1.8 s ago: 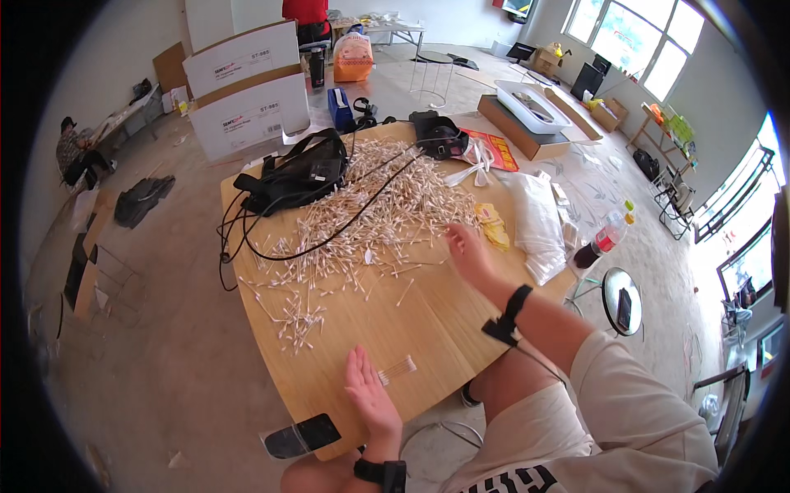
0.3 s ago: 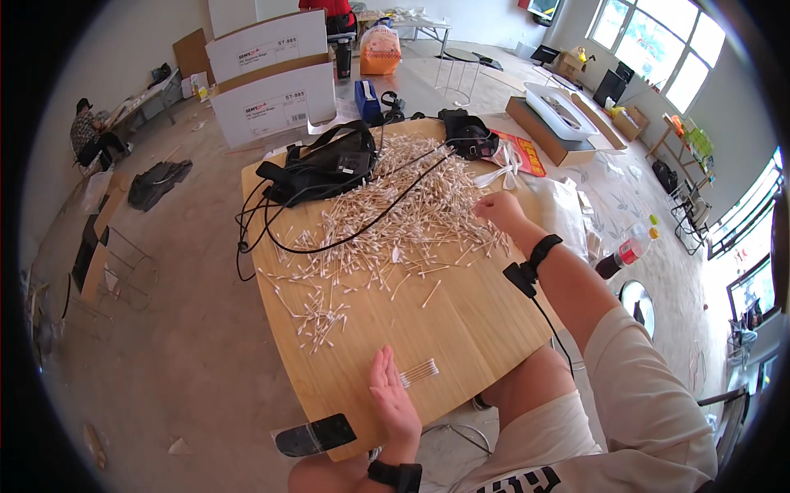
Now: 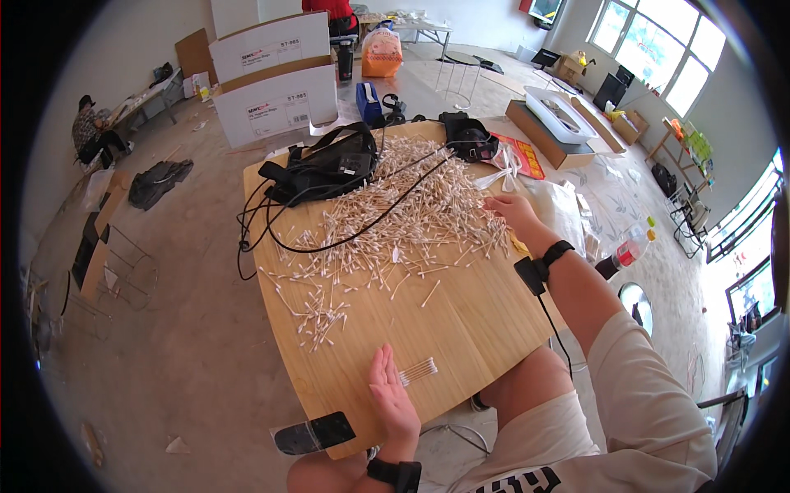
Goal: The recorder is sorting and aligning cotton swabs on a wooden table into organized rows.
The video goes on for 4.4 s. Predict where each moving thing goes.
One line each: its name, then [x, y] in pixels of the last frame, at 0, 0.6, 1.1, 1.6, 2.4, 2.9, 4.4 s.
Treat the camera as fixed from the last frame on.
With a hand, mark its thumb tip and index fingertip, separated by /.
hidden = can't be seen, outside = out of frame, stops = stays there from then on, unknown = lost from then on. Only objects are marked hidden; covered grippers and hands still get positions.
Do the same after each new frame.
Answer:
small pinch of cotton swabs: [486, 211] [482, 210] [415, 339] [437, 347] [424, 358] [428, 355] hidden
right hand: [486, 198]/[483, 203] [478, 206]/[479, 207] [427, 338]/[424, 335] [445, 349]/[440, 342] [428, 353]/[431, 343] [441, 355]/[434, 347] [451, 360]/[429, 340]

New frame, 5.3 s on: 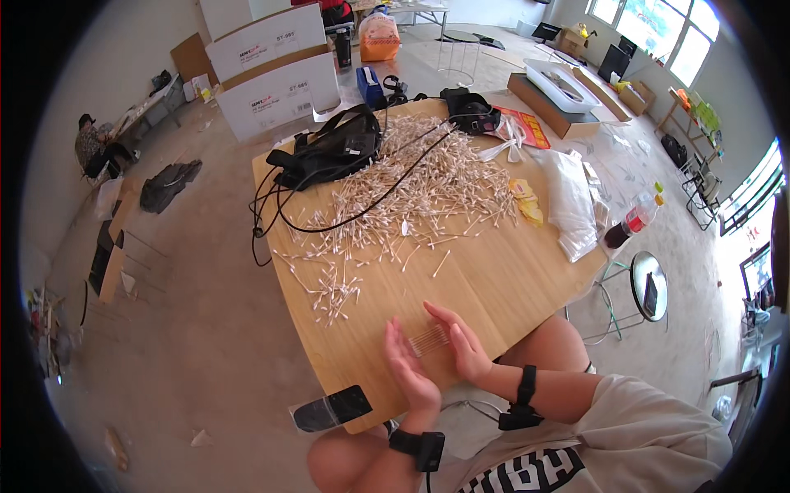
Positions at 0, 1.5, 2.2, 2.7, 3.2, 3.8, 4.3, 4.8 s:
small pinch of cotton swabs: hidden [470, 217] [455, 245] [425, 328] [422, 331] [422, 332] [423, 331] hidden
right hand: [452, 324]/[431, 308] [467, 207]/[473, 205] [458, 247]/[459, 242] [442, 323]/[442, 317] [439, 327]/[438, 323] [440, 323]/[438, 323] [440, 318]/[439, 317] [443, 317]/[438, 313]

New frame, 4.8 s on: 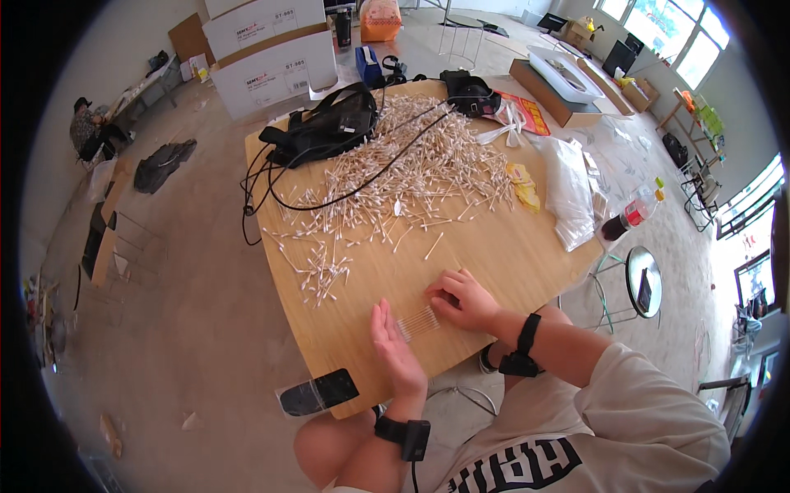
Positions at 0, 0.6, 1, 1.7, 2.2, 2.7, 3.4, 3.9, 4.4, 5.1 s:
small pinch of cotton swabs: hidden hidden [489, 184] [509, 203] [473, 226] [419, 300] [397, 294] [410, 310] [413, 306] [415, 304]
right hand: [435, 301]/[431, 295] [484, 187]/[482, 177] [486, 182]/[486, 178] [509, 197]/[513, 205] [482, 227]/[478, 224] [427, 303]/[422, 297] [403, 303]/[399, 293] [421, 317]/[409, 312] [431, 316]/[417, 283] [431, 302]/[430, 297]

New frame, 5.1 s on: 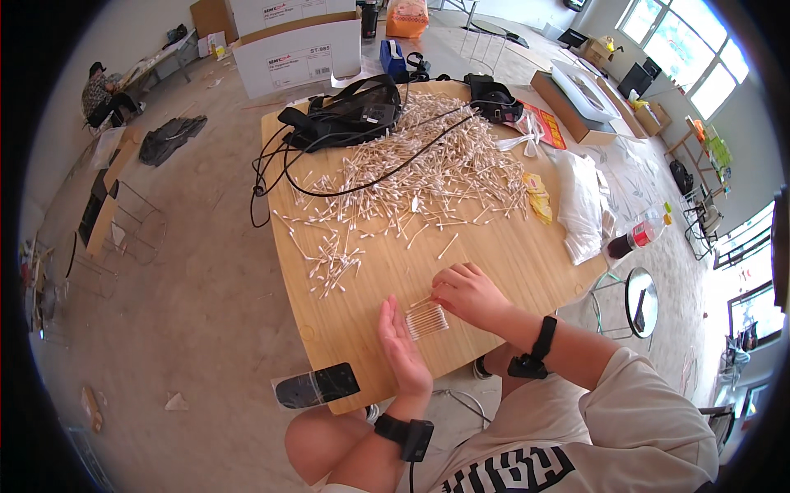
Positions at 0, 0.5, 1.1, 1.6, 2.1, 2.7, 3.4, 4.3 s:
right hand: [439, 302]/[439, 297] [439, 298]/[431, 287] [437, 315]/[419, 300] [435, 312]/[415, 299] [462, 297]/[438, 281] unknown

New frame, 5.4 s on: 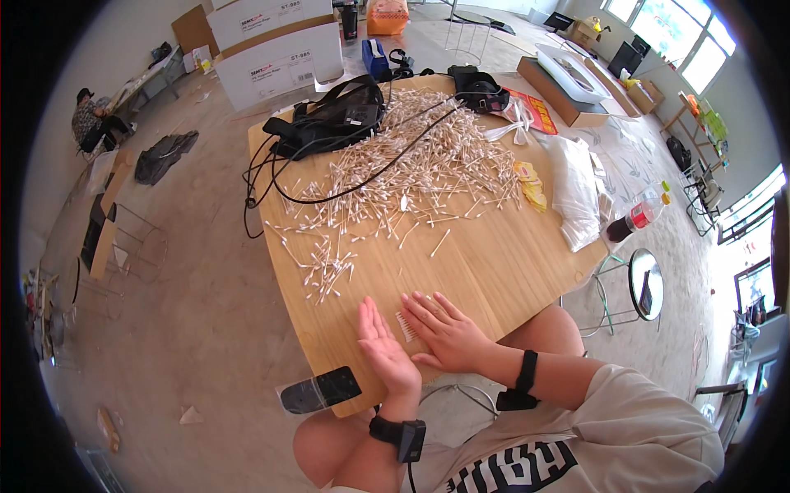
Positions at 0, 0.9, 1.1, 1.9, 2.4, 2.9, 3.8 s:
right hand: [413, 358]/[405, 309] [443, 300]/[427, 279] [444, 302]/[429, 282] [447, 303]/[445, 302] [447, 307]/[443, 307] [446, 310]/[445, 310] [447, 317]/[447, 316]

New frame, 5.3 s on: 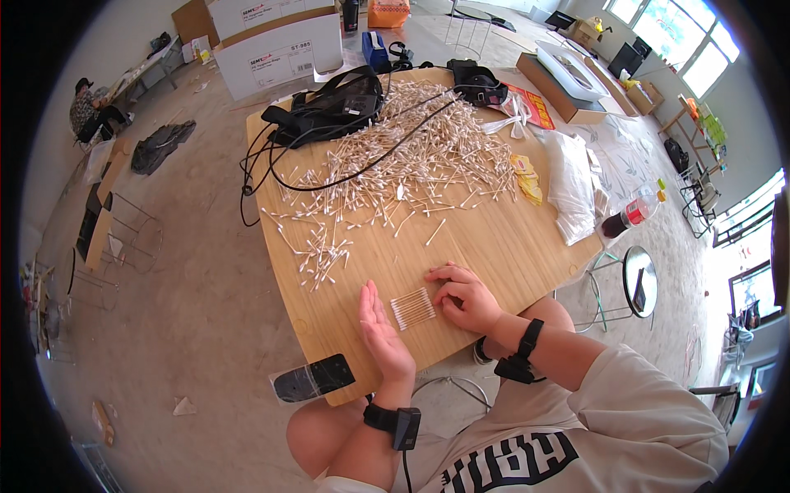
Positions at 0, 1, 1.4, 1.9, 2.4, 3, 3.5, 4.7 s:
single cotton swab: [436, 232] [436, 232] [436, 232] [436, 232] [411, 274] [401, 294] stops
right hand: [444, 301]/[441, 303] [445, 294]/[437, 295] [446, 287]/[437, 283] [455, 227]/[449, 219] [426, 270]/[427, 264] [415, 298]/[408, 289] [418, 307]/[397, 290] [441, 269]/[418, 259]

